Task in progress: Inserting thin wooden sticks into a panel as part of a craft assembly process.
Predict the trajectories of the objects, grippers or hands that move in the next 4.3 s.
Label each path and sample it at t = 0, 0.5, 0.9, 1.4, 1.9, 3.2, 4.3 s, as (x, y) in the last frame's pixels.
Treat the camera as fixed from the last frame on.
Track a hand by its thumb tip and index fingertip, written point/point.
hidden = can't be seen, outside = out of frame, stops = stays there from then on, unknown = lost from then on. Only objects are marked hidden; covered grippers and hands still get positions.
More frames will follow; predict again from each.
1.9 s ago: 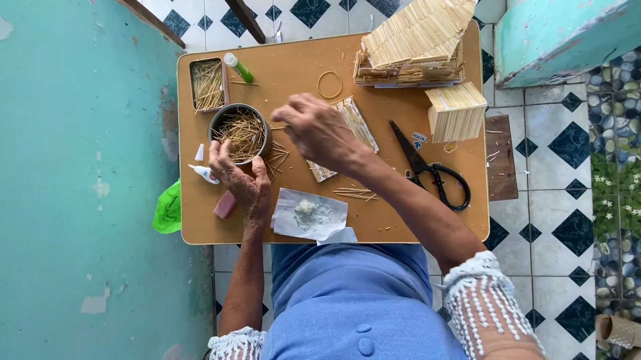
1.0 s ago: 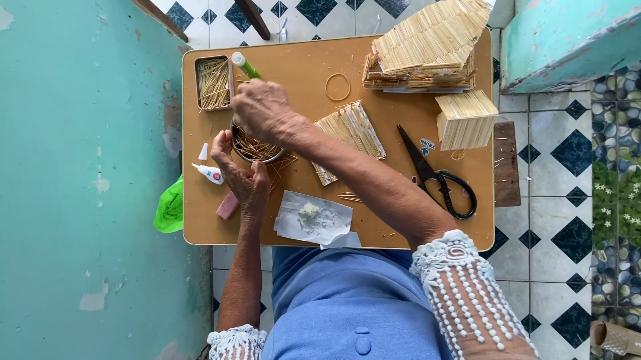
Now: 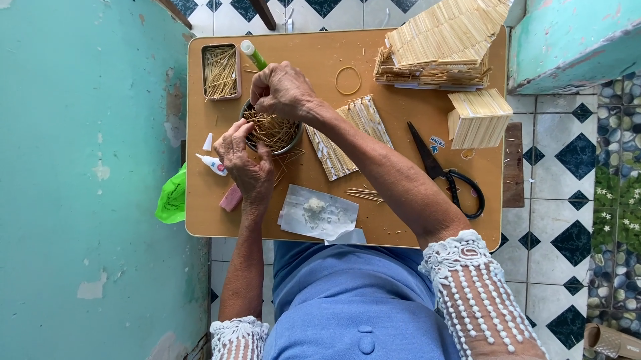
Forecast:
thin wooden stick: hidden hidden hidden (260, 128) (340, 165) (373, 178) (400, 171)
left hand: (258, 144)/(252, 124) (251, 132)/(250, 119) (252, 113)/(254, 122) (263, 136)/(273, 142) (343, 173)/(350, 173) (375, 192)/(378, 192) (257, 122)/(250, 112)
right hand: (260, 107)/(252, 103) (250, 100)/(250, 98) (241, 108)/(239, 104) (258, 133)/(255, 127) (339, 160)/(339, 157) (377, 166)/(378, 167) (401, 144)/(400, 141)

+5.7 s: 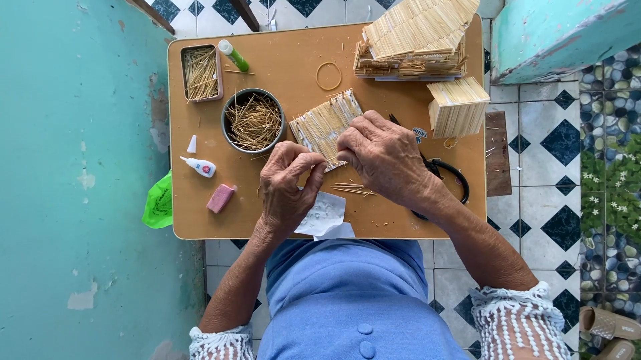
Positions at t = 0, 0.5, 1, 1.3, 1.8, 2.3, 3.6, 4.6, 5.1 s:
left hand: (325, 159)/(323, 161) (323, 166)/(324, 164) (327, 175)/(321, 163) (331, 174)/(334, 160) (329, 171)/(331, 163) (335, 170)/(336, 163) (328, 173)/(331, 167) stops
right hand: (332, 150)/(346, 149) (327, 162)/(338, 158) (340, 145)/(348, 144) (350, 159)/(351, 162) (352, 183)/(354, 186) (355, 181)/(356, 184) (369, 163)/(360, 170) (336, 163)/(338, 160) (338, 161)/(342, 164)

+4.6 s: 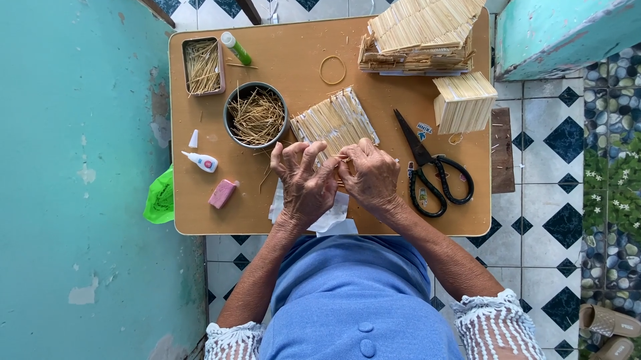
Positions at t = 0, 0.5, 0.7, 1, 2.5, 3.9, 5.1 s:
thin wooden stick: (343, 159) (341, 160) (341, 159) (342, 160) (346, 159) (341, 162) (335, 172)
left hand: (330, 170)/(336, 162) (328, 170)/(335, 163) (328, 167)/(334, 161) (327, 165)/(335, 161) (330, 165)/(335, 159) (330, 169)/(334, 160) (330, 182)/(331, 186)
right hand: (340, 159)/(342, 157) (342, 158)/(346, 160) (342, 157)/(346, 160) (343, 157)/(346, 159) (351, 147)/(350, 147) (330, 147)/(333, 144) (354, 166)/(345, 153)

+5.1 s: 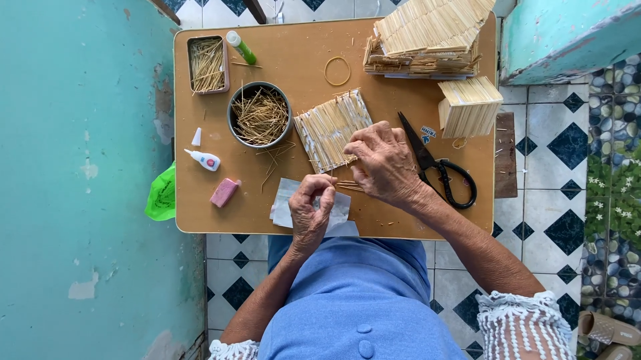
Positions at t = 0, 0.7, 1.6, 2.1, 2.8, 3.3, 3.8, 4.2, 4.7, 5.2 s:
left hand: (332, 182)/(333, 186) (342, 196)/(338, 202) (323, 180)/(315, 170) (323, 177)/(313, 162) (323, 170)/(321, 166) (324, 170)/(321, 165) (337, 178)/(330, 179) (334, 178)/(330, 184) (334, 180)/(331, 185) (328, 181)/(325, 186)
right hand: (357, 166)/(348, 153) (362, 172)/(366, 169) (345, 179)/(348, 188) (348, 175)/(349, 186) (351, 168)/(351, 177) (346, 161)/(344, 170) (345, 158)/(344, 165) (343, 161)/(341, 166) (356, 168)/(360, 142) (348, 161)/(348, 154)

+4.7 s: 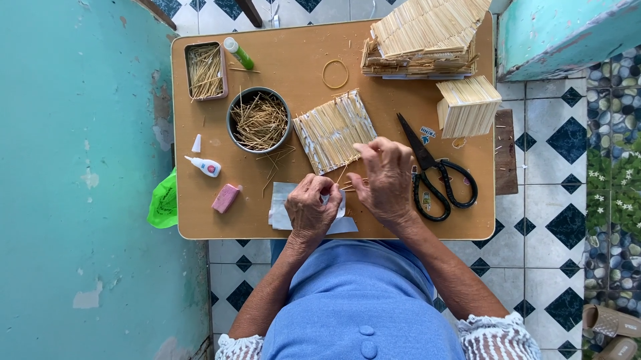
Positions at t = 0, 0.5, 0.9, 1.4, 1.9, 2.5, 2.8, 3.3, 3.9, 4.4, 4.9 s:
thin wooden stick: (342, 174) (337, 175) (334, 173) (330, 170) (331, 168) (327, 164) (327, 164) (327, 163) (327, 165) (330, 162) (332, 160)
left hand: (335, 184)/(332, 190) (329, 186)/(326, 191) (323, 183)/(321, 188) (317, 178)/(316, 182) (315, 174)/(314, 177) (316, 172)/(314, 174) (316, 171)/(313, 173) (315, 168)/(313, 171) (316, 162)/(312, 167) (327, 169)/(326, 158) (329, 160)/(331, 161)
right hand: (356, 172)/(359, 146) (348, 165)/(348, 158) (344, 175)/(338, 157) (343, 168)/(335, 161) (342, 169)/(336, 162) (340, 169)/(332, 159) (338, 165)/(331, 157) (338, 160)/(330, 157) (336, 158)/(331, 156) (336, 157)/(335, 152) (336, 159)/(343, 151)

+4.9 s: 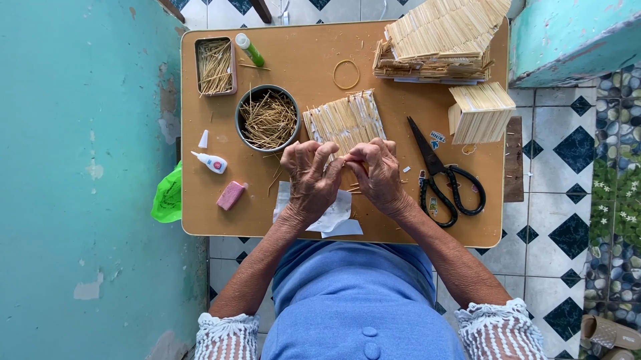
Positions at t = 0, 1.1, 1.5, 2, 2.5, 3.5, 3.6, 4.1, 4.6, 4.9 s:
left hand: (338, 162)/(340, 163) (330, 161)/(330, 162) (331, 167)/(331, 168) (325, 171)/(327, 175) (327, 177)/(329, 178) (332, 170)/(335, 171) (333, 169)/(335, 169) (333, 164)/(330, 169) (335, 159)/(334, 164) (336, 160)/(333, 167)

